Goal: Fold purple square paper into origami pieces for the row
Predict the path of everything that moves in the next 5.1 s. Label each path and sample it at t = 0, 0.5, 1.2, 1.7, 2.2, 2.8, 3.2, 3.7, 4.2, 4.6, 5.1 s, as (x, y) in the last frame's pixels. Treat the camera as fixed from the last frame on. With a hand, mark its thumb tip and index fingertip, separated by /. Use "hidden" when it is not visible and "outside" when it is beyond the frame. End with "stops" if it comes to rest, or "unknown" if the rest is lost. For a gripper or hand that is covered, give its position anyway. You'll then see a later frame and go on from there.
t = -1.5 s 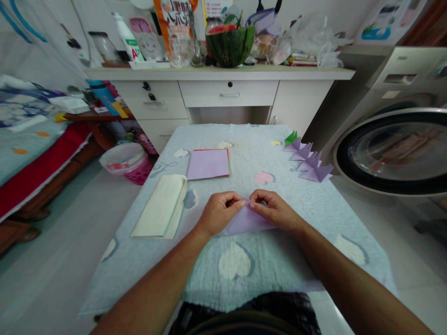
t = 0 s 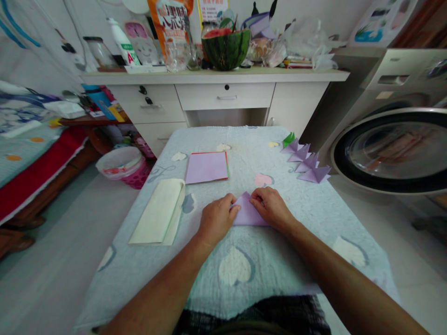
purple origami paper: (247, 212) (246, 211) (242, 207) (241, 201) (240, 207) (234, 208) (234, 208) (241, 208) stops
left hand: (237, 207)/(235, 206) (235, 206)/(234, 202) (231, 204)/(231, 203) (248, 226)/(250, 217) (234, 245)/(234, 223) (228, 244)/(231, 224) (225, 242)/(223, 225) (218, 239)/(215, 230) (216, 239)/(215, 226) (213, 237)/(214, 227) (224, 223)/(223, 211)
right hand: (250, 200)/(252, 203) (251, 198)/(254, 201) (247, 196)/(248, 195) (247, 197)/(249, 194) (248, 197)/(248, 191) (239, 205)/(247, 200) (230, 214)/(245, 201) (255, 212)/(260, 195) (280, 212)/(283, 194) (287, 211)/(284, 196) (260, 203)/(258, 201)

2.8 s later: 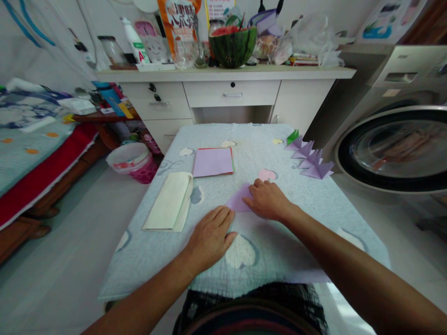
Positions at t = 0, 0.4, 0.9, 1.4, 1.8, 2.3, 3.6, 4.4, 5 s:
left hand: (233, 233)/(236, 215) (230, 231)/(229, 216) (224, 228)/(221, 220) (222, 229)/(221, 216) (220, 226)/(220, 217) (229, 214)/(229, 203) (232, 188)/(227, 173) (233, 195)/(233, 177) (232, 193)/(235, 185)
right hand: (244, 197)/(252, 194) (236, 206)/(249, 194) (259, 205)/(264, 189) (283, 205)/(286, 188) (290, 205)/(287, 190) (264, 196)/(262, 194) (264, 193)/(257, 189) (254, 200)/(246, 195) (257, 196)/(251, 187)

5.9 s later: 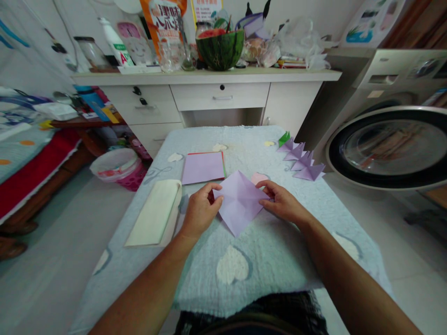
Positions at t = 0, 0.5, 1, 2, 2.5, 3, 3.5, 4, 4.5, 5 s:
purple origami paper: (239, 202) (239, 199) (239, 201) (243, 213) (244, 216) (244, 212) (242, 208) (238, 212) (240, 200) (240, 201)
left hand: (221, 198)/(221, 190) (224, 202)/(226, 188) (224, 199)/(228, 196) (240, 205)/(242, 203) (238, 205)/(240, 206) (238, 204)/(239, 207) (236, 203)/(239, 202) (233, 201)/(234, 200) stops
right hand: (261, 201)/(256, 190) (257, 195)/(253, 194) (253, 199)/(248, 200) (249, 204)/(245, 204) (251, 203)/(249, 198) (248, 215)/(248, 212) (251, 205)/(246, 206) (245, 222)/(238, 189) (243, 215)/(236, 200) (244, 211)/(238, 200)

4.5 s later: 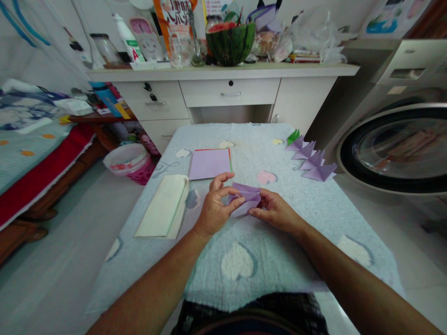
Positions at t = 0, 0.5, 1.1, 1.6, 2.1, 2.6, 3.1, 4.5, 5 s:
purple origami paper: (247, 197) (247, 199) (248, 194) (248, 191) (251, 188) (251, 192) (255, 201) stops
left hand: (243, 199)/(241, 197) (242, 197)/(240, 196) (245, 200)/(234, 175) (247, 199)/(243, 196) (256, 205)/(253, 202) (254, 205)/(255, 204) (251, 204)/(248, 206) (246, 199)/(243, 203) (256, 211)/(252, 204)
right hand: (249, 213)/(243, 197) (250, 209)/(244, 198) (251, 203)/(251, 200) (250, 205)/(247, 196) (251, 201)/(251, 204) (255, 197)/(256, 197) (255, 200)/(258, 200) stops

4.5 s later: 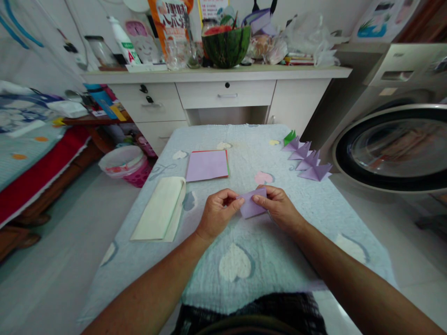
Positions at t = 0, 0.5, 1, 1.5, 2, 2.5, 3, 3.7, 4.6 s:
purple origami paper: (252, 204) (250, 204) (252, 202) (245, 190) (243, 189) (248, 188) (250, 190) (242, 184) (242, 183)
left hand: (243, 200)/(240, 204) (254, 211)/(249, 205) (253, 211)/(251, 205) (252, 205)/(251, 197) (250, 204)/(247, 201) (249, 202)/(248, 196) (237, 192)/(232, 198) (243, 194)/(242, 192) (238, 198)/(230, 181)
right hand: (253, 198)/(256, 202) (253, 198)/(257, 203) (267, 184)/(264, 189) (251, 203)/(246, 201) (265, 187)/(265, 190) (251, 199)/(250, 201) (248, 206)/(247, 206) (252, 198)/(256, 191) (257, 191)/(260, 189)

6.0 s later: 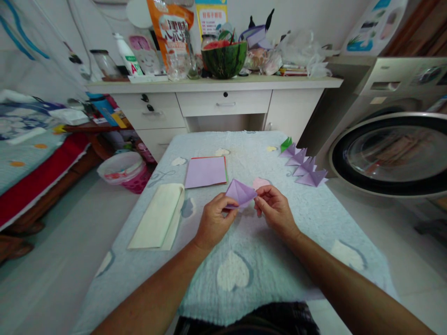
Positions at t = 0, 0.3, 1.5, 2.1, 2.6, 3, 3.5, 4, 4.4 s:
purple origami paper: (240, 193) (239, 194) (240, 200) (239, 200) (238, 198) (238, 198) (237, 200) (235, 198) (237, 202)
left hand: (236, 209)/(239, 208) (236, 209)/(243, 201) (237, 210)/(240, 195) (238, 211)/(238, 192) (236, 211)/(239, 197) (238, 211)/(240, 199) (238, 210)/(237, 195) (241, 207)/(225, 179) (243, 210)/(240, 203)
right hand: (255, 198)/(257, 196) (254, 198)/(257, 197) (253, 208)/(243, 201) (254, 209)/(248, 202) (253, 210)/(245, 207) (252, 209)/(245, 201) (250, 208)/(249, 206) (248, 209)/(249, 210) (248, 210)/(250, 213)

